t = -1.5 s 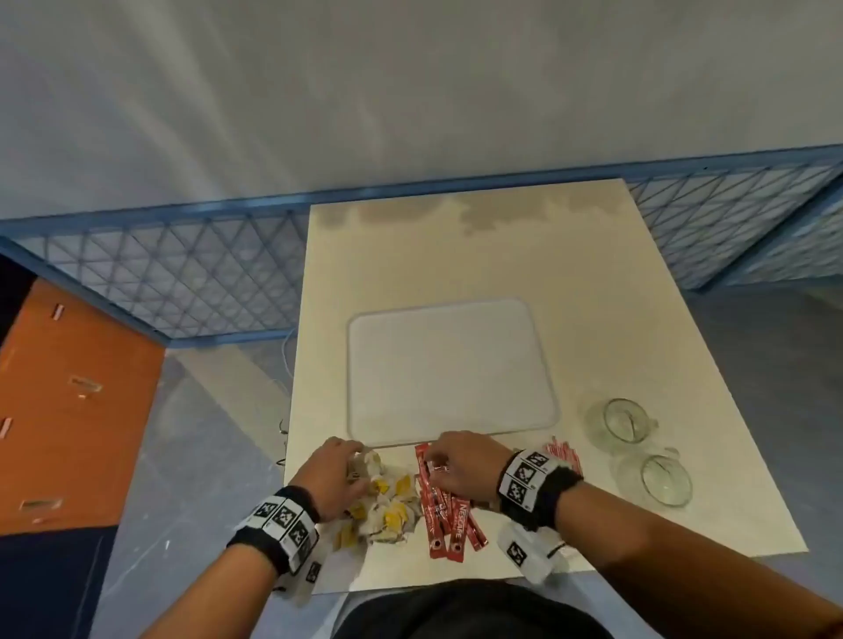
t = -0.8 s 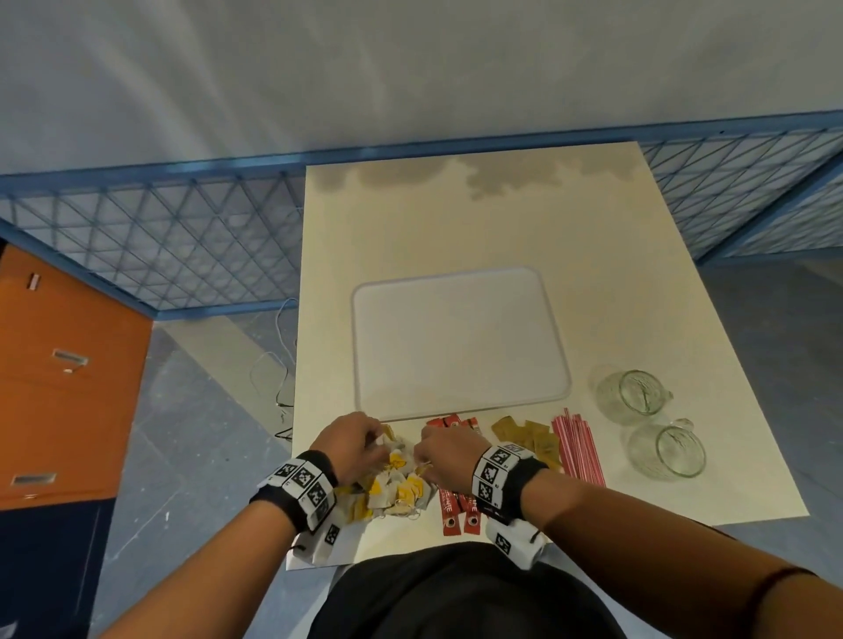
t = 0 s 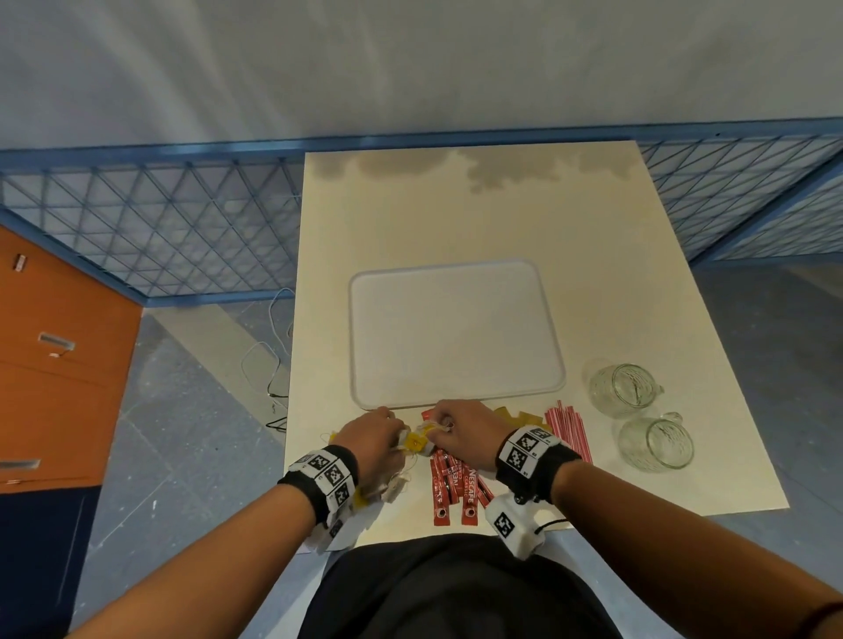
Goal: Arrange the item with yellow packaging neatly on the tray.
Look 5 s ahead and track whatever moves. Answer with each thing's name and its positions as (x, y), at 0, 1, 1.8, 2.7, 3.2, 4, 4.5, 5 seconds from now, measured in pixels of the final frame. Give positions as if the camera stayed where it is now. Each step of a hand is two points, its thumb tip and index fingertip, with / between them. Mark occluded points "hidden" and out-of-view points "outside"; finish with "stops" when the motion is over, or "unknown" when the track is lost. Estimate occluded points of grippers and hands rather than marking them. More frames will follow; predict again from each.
bunch of yellow-tagged tea bags: (395, 457) (392, 423) (406, 424) (427, 410) (407, 363) (341, 324) (346, 314) (346, 312)
yellow-tagged tea bag: (418, 441) (434, 420) (431, 406) (462, 369) (467, 315) (366, 280) (368, 276) (371, 271)
left hand: (407, 451)/(405, 444) (394, 421)/(401, 415) (429, 424)/(419, 418) (442, 407)/(444, 403) (417, 357)/(411, 361) (346, 318)/(348, 318) (351, 306)/(351, 307) (351, 304)/(353, 305)
right hand: (429, 430)/(430, 426) (445, 407)/(436, 405) (431, 407)/(426, 408) (464, 375)/(458, 374) (474, 319)/(469, 322) (368, 280)/(377, 293) (372, 275)/(390, 280) (380, 338)/(369, 328)

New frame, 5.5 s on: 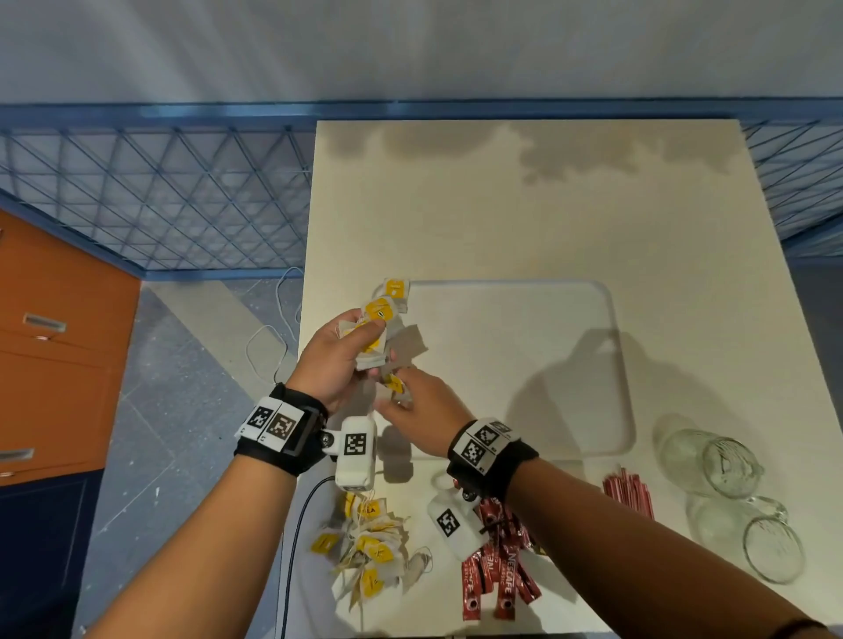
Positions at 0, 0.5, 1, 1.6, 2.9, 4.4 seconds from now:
bunch of yellow-tagged tea bags: (373, 333) (391, 334) (391, 337) (409, 371) (397, 333) (395, 340)
yellow-tagged tea bag: (396, 385) (418, 379) (426, 392) (462, 370) (420, 288) (409, 286)
left hand: (383, 323)/(387, 318) (402, 324)/(404, 319) (404, 330)/(405, 330) (422, 365)/(428, 359) (405, 338)/(409, 326) (405, 343)/(406, 330)
right hand: (377, 400)/(378, 383) (398, 406)/(403, 366) (414, 396)/(413, 405) (451, 372)/(450, 376) (426, 290)/(425, 285) (421, 335)/(417, 341)

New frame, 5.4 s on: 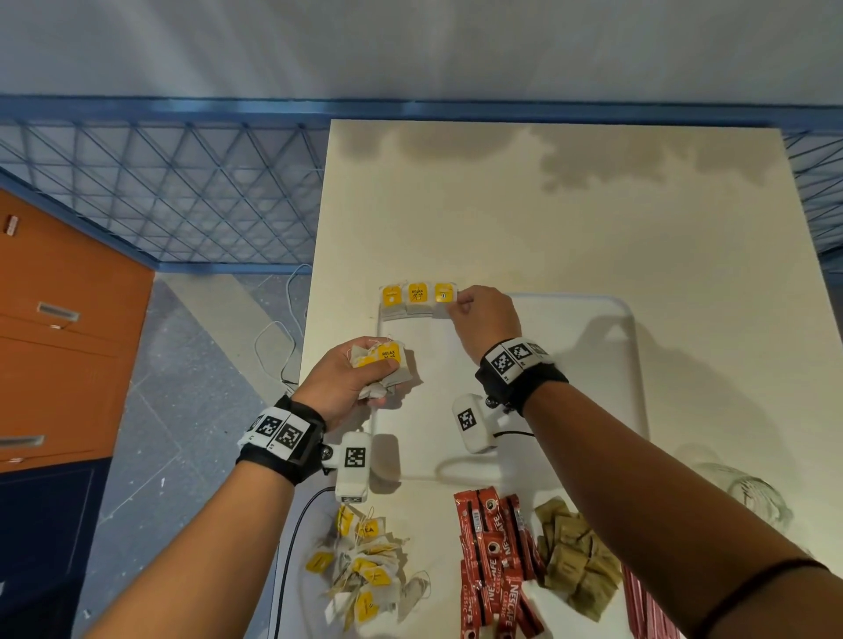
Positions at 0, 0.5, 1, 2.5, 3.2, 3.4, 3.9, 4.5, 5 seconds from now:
yellow-tagged tea bag: hidden (398, 354) (410, 352) (390, 316) stops
yellow-tagged tea bag: hidden hidden hidden hidden (426, 358) (429, 335) (414, 319) stops
yellow-tagged tea bag: hidden hidden hidden hidden hidden hidden hidden (401, 357) (420, 358)
left hand: (393, 363)/(395, 347) (400, 357)/(395, 353) (389, 343)/(395, 348) (391, 365)/(393, 343) (415, 371)/(410, 353) (402, 360)/(401, 351) (387, 379)/(392, 350) (396, 370)/(394, 353) (412, 370)/(409, 361)
right hand: (451, 301)/(451, 308) (423, 327)/(421, 338) (415, 362)/(415, 365) (406, 358)/(404, 373) (433, 358)/(428, 356) (436, 332)/(431, 335) (419, 314)/(419, 318) (408, 322)/(412, 337) (426, 360)/(426, 365)

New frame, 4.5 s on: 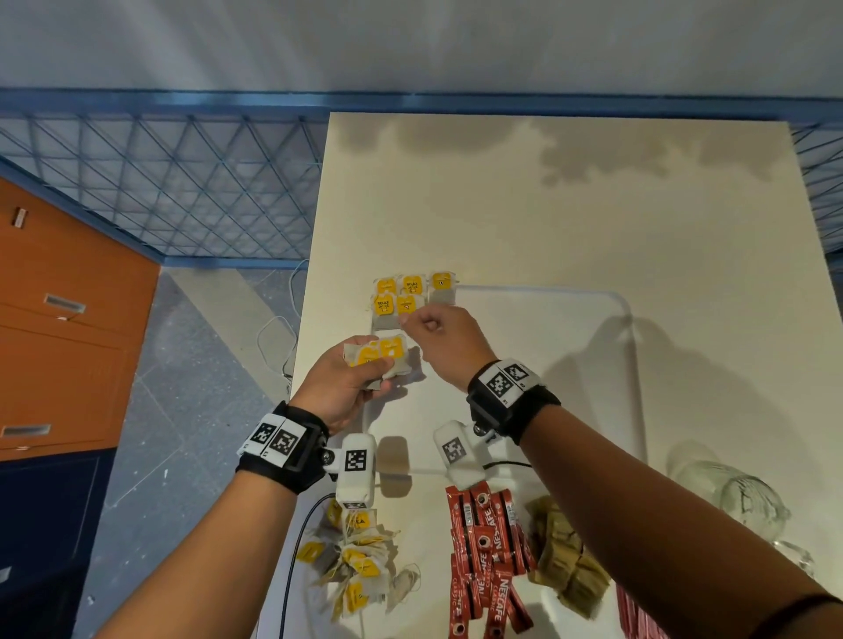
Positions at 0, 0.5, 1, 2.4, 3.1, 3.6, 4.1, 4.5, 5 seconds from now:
bunch of yellow-tagged tea bags: (378, 356) (384, 360) (392, 358) (388, 350) (341, 358) (341, 363) (347, 361) (362, 370) (362, 376)
yellow-tagged tea bag: (394, 349) (413, 350) (439, 312) (436, 305) stops
yellow-tagged tea bag: hidden hidden (396, 349) (402, 344) (394, 338) (381, 334) stops
yellow-tagged tea bag: hidden hidden hidden hidden hidden (346, 353) (365, 352) (398, 355) (405, 332)
left hand: (389, 363)/(387, 345) (404, 363)/(402, 354) (406, 363)/(415, 350) (403, 355)/(414, 334) (356, 350)/(361, 348) (347, 360)/(355, 354) (368, 363)/(373, 353) (381, 362)/(386, 359) (362, 381)/(376, 356)
right hand: (401, 315)/(406, 329) (418, 353)/(419, 357) (439, 308)/(440, 313) (415, 337)/(415, 339) (401, 329)/(401, 335) (389, 323)/(395, 329) (383, 348)/(377, 344) (407, 351)/(407, 357) (411, 324)/(411, 328)

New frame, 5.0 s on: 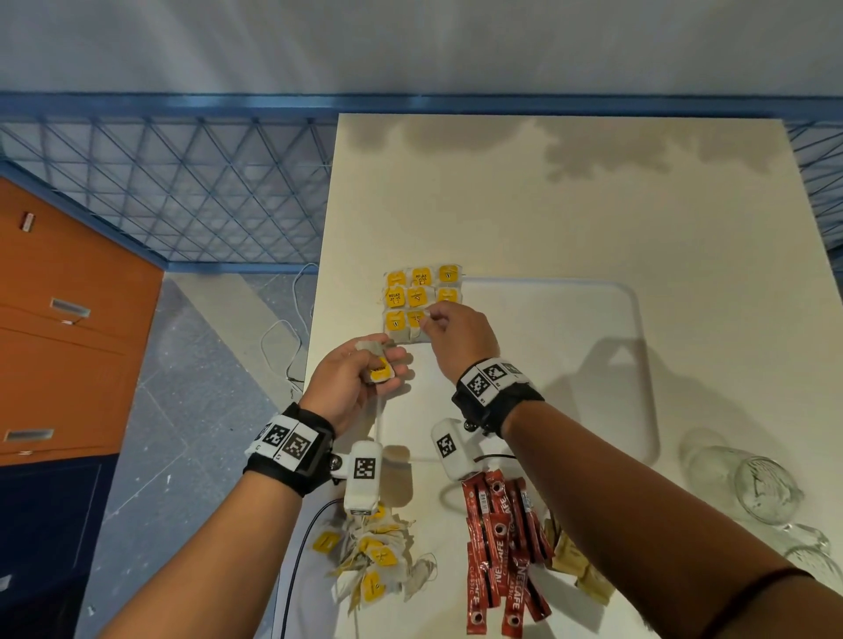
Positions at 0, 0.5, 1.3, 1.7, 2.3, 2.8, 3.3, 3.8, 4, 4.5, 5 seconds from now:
bunch of yellow-tagged tea bags: (377, 365) (384, 356) (396, 355) hidden hidden hidden hidden hidden hidden hidden hidden
yellow-tagged tea bag: hidden (391, 359) (413, 349) (426, 337) (443, 326) (446, 318) stops
yellow-tagged tea bag: hidden hidden hidden (398, 372) (406, 365) (401, 348) (413, 355) (432, 366) (435, 361) (439, 380) (437, 374)
left hand: (377, 370)/(390, 346) (391, 354)/(401, 350) (407, 349)/(409, 345) (413, 353)/(419, 345) (411, 369)/(415, 345) (406, 364)/(414, 347) (413, 378)/(428, 351) (420, 393)/(437, 349) (425, 370)/(431, 350) (424, 363)/(446, 375) (426, 366)/(442, 373)
right hand: (423, 316)/(423, 320) (421, 313)/(433, 322) (421, 351)/(426, 352) (433, 331)/(434, 317) (445, 332)/(444, 339) (450, 318)/(457, 325) (440, 335)/(432, 333) (440, 363)/(438, 355) (450, 365)/(447, 365) (452, 383)/(447, 383) (448, 370)/(445, 365)

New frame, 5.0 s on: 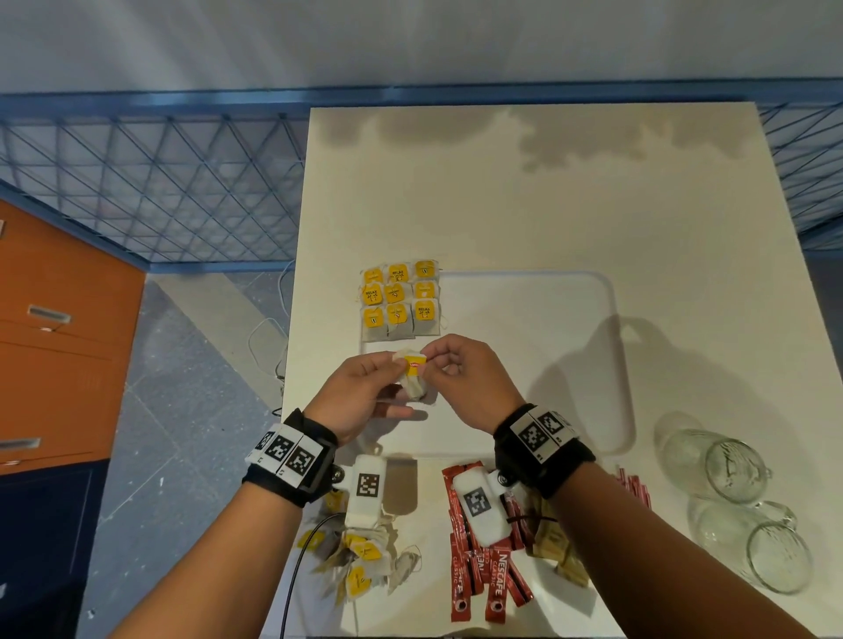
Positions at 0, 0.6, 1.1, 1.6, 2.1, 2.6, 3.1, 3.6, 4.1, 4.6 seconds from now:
yellow-tagged tea bag: (412, 372) (407, 372) (413, 372) (404, 376) (380, 359) (377, 342) (374, 340) (375, 347) stops
bunch of yellow-tagged tea bags: (353, 553) (353, 553) (353, 553) (353, 553) (353, 553) (353, 553) (353, 553) (353, 553) (378, 554) (388, 542)
left hand: (403, 363)/(420, 370) (393, 369)/(397, 363) (396, 368)/(405, 361) (391, 371)/(400, 351) (373, 357)/(373, 355) (367, 337)/(366, 338) (368, 336)/(359, 328) (368, 450)/(370, 441) (383, 583)/(380, 499) (393, 556)/(389, 523)
right hand: (425, 366)/(422, 361) (423, 370)/(406, 353) (426, 364)/(408, 352) (412, 368)/(407, 364) (386, 354)/(390, 352) (378, 339)/(399, 351) (380, 341)/(407, 356) (405, 467)/(404, 455) (401, 591)/(388, 541) (416, 558)/(411, 555)

